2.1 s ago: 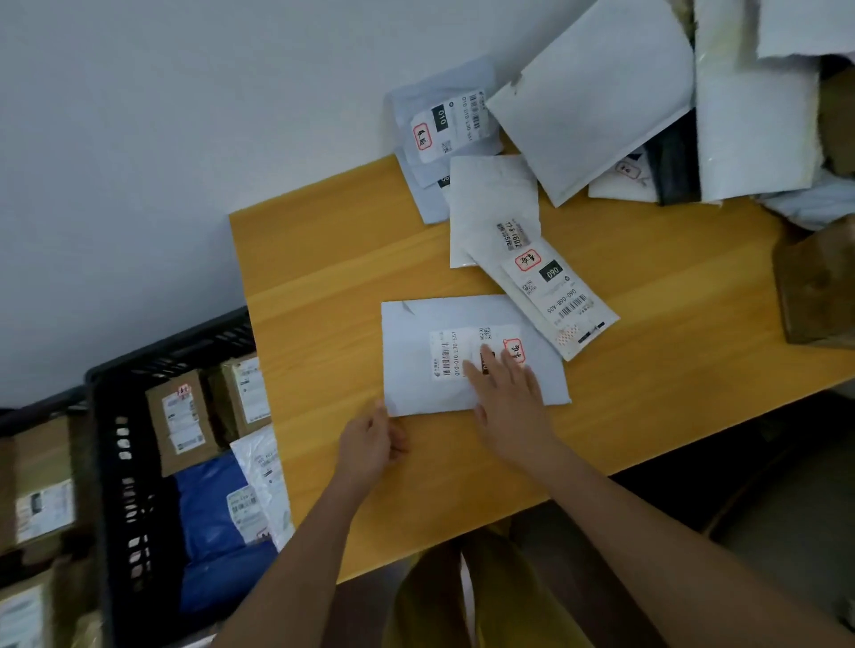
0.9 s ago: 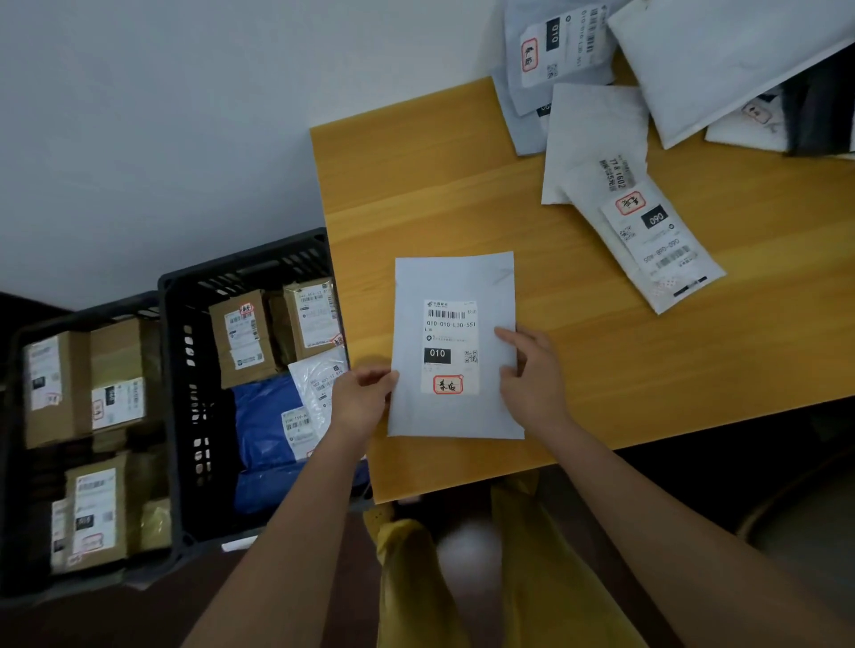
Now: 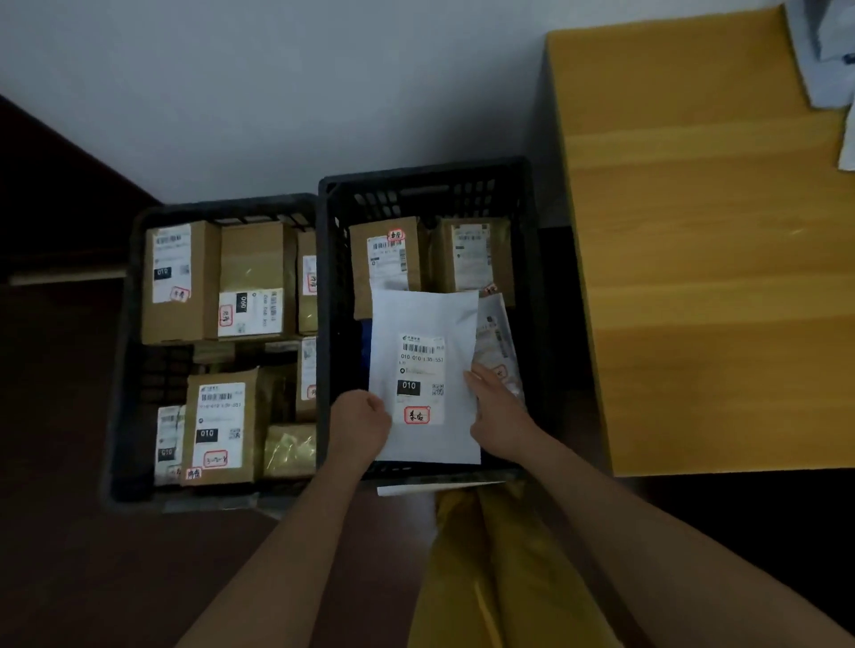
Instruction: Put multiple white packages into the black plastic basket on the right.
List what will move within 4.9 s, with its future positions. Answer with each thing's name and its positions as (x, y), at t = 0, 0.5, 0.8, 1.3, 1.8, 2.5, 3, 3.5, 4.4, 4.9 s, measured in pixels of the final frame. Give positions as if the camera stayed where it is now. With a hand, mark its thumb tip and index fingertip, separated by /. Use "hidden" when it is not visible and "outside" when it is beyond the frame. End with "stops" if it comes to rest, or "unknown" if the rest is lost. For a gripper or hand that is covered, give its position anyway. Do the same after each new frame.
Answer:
narrow white mailer: outside outside outside outside outside outside outside outside (527, 316) (478, 370)
left hand: (370, 408)/(384, 419) (401, 427)/(396, 404) (407, 406)/(388, 362) (507, 330)/(481, 266) (773, 319)/(778, 241) outside outside outside (488, 349)/(497, 327) (438, 398)/(449, 376)
right hand: (473, 420)/(463, 369) (466, 430)/(437, 390) (464, 415)/(441, 364) (538, 356)/(578, 266) outside outside outside outside (589, 369)/(561, 337) unknown

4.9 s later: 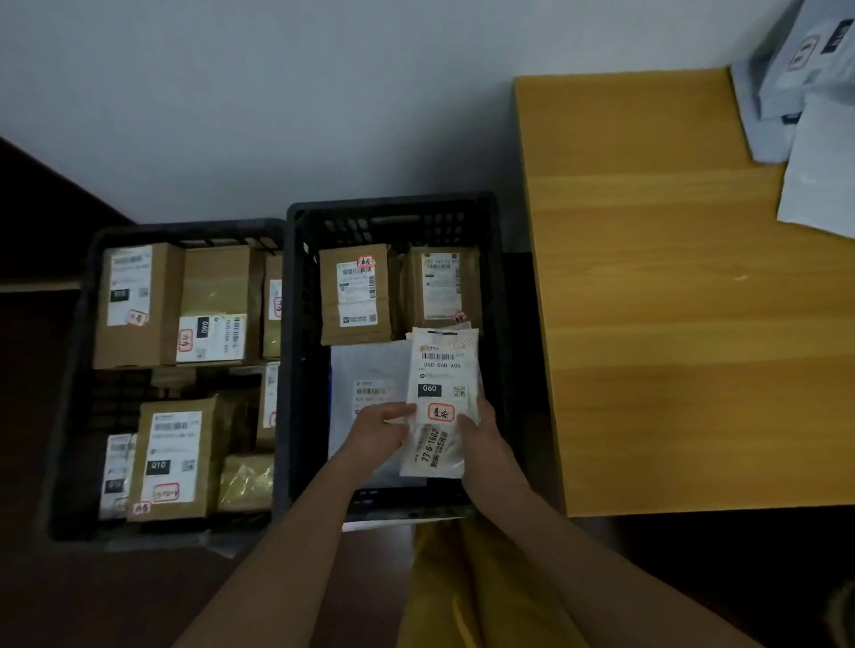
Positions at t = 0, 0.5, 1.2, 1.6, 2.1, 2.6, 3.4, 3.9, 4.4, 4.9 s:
narrow white mailer: (441, 401) (449, 404) (458, 377) stops
small white bubble mailer: (823, 167) (823, 167) (823, 167) (823, 167) (823, 167) outside (787, 232) (749, 250) (731, 266) (599, 292)
left hand: (399, 431)/(412, 407) (418, 439)/(415, 420) (563, 338)/(532, 232) (735, 321)/(727, 217) (809, 299)/(794, 214) (809, 253)/(757, 183) (772, 263)/(754, 241) (747, 272)/(767, 253) (723, 269)/(745, 253) (570, 301)/(569, 296)

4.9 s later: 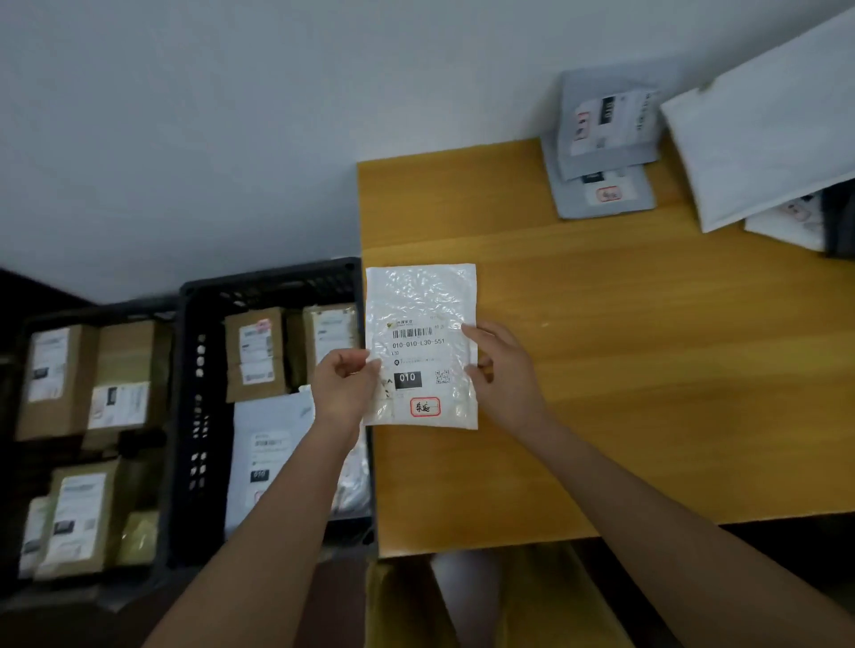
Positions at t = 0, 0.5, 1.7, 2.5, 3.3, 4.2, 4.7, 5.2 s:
small white bubble mailer: (421, 346) (258, 440) (325, 441) stops
small gray mailer labeled 010: (612, 118) (612, 118) (612, 118) (612, 118) (612, 118) (612, 118) (570, 220) (570, 297)
small gray mailer labeled 060: (601, 187) (601, 187) (601, 187) (601, 187) (601, 187) (578, 291) (562, 295) (578, 248)
left hand: (376, 360)/(370, 356) (204, 461)/(215, 453) (267, 430)/(260, 372) (561, 280)/(551, 226) (583, 253)/(572, 216) (551, 316)/(553, 307) (527, 305)/(537, 269) (542, 308)/(525, 289)
right hand: (474, 367)/(462, 329) (292, 456)/(287, 433) (321, 444)/(299, 382) (612, 289)/(631, 225) (634, 261)/(636, 212) (621, 285)/(611, 257) (590, 257)/(587, 236) (651, 301)/(627, 264)

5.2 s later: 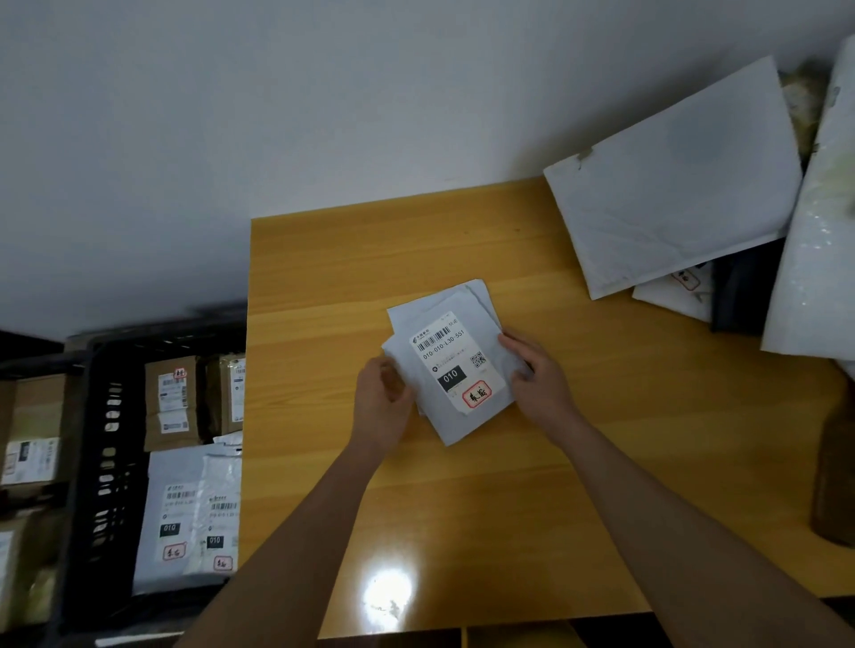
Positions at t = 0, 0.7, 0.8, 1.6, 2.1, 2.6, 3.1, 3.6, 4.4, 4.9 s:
small gray mailer labeled 010: (452, 363) (431, 375) (408, 379) (125, 544) (176, 534) stops
small gray mailer labeled 060: (430, 303) (430, 303) (430, 303) (430, 303) (430, 303) (430, 303) (430, 303) (430, 303) (456, 349) (459, 357)
left hand: (410, 384)/(396, 363) (378, 390)/(372, 393) (351, 388)/(341, 391) (79, 556)/(100, 544) (175, 567)/(171, 515) (160, 561)/(154, 498) (201, 489)/(181, 419) (378, 455)/(373, 381) (414, 406)/(409, 372) (403, 388)/(399, 372)
right hand: (519, 377)/(498, 336) (495, 380)/(479, 356) (472, 386)/(454, 362) (178, 545)/(182, 520) (211, 564)/(196, 514) (205, 555)/(167, 505) (215, 513)/(205, 443) (415, 464)/(428, 398) (491, 445)/(494, 405) (510, 397)/(521, 350)

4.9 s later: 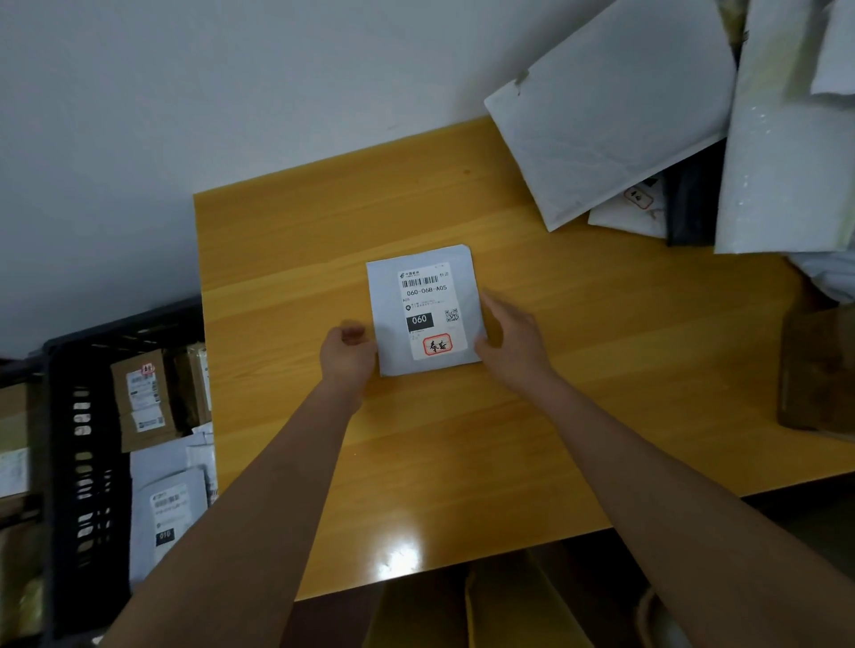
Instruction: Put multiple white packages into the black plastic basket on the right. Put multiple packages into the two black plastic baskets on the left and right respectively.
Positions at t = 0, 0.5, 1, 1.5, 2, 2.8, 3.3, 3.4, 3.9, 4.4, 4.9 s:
small gray mailer labeled 060: (426, 309) (403, 342) (257, 384) (165, 493) (250, 498) (254, 521) (254, 521) (254, 521) hidden hidden hidden
left hand: (370, 343)/(364, 328) (361, 374)/(354, 370) (189, 424)/(200, 410) (105, 558)/(119, 526) (190, 553)/(200, 505) (138, 501)/(117, 450) (289, 438)/(272, 373) (336, 428)/(320, 361) (592, 352)/(589, 270) (758, 349)/(785, 259) outside
right hand: (477, 336)/(484, 290) (450, 346)/(447, 315) (284, 417)/(281, 380) (159, 546)/(166, 499) (227, 561)/(212, 506) (170, 527)/(118, 476) (335, 470)/(328, 401) (396, 455)/(392, 384) (713, 384)/(767, 304) outside outside

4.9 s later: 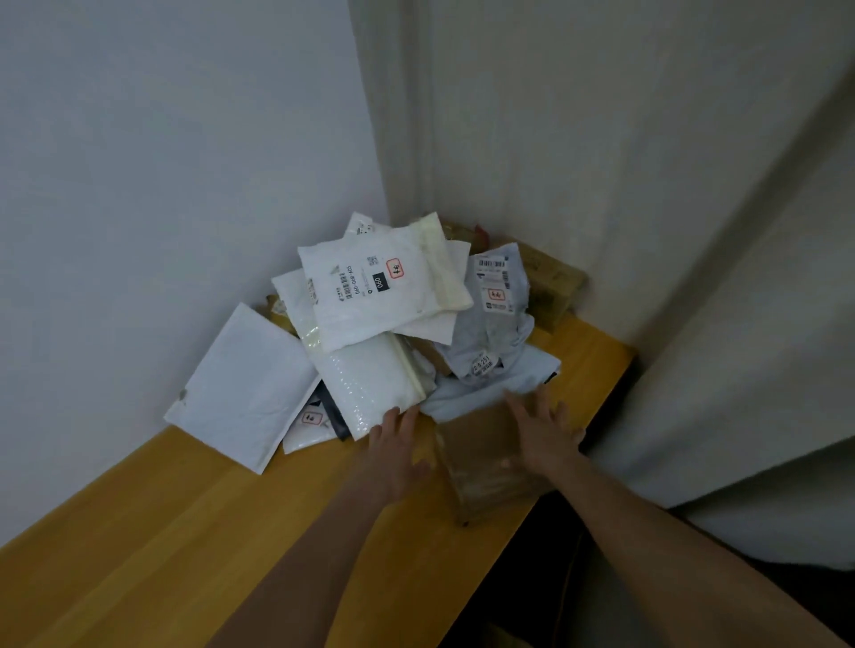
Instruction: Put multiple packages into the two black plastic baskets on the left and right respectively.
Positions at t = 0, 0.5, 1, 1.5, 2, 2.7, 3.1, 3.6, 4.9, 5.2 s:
brown cardboard box: (494, 457) (486, 465) (408, 500) (323, 505) (320, 514) (310, 511) (325, 503) (316, 515) (320, 517) (286, 572)
left hand: (434, 456)/(414, 399) (454, 435)/(439, 416) (363, 462)/(348, 460) (251, 531)/(251, 544) (263, 561)/(220, 553) (226, 552)/(218, 568) (277, 568)/(220, 572) (268, 579)/(260, 576) (270, 593)/(268, 601) outside
right hand: (498, 459)/(509, 387) (496, 461)/(494, 383) (427, 456)/(420, 429) (341, 463)/(345, 435) (350, 491)/(346, 433) (339, 491)/(329, 447) (346, 485)/(366, 448) (338, 517)/(332, 473) (348, 534)/(336, 492) (319, 573)/(308, 519)

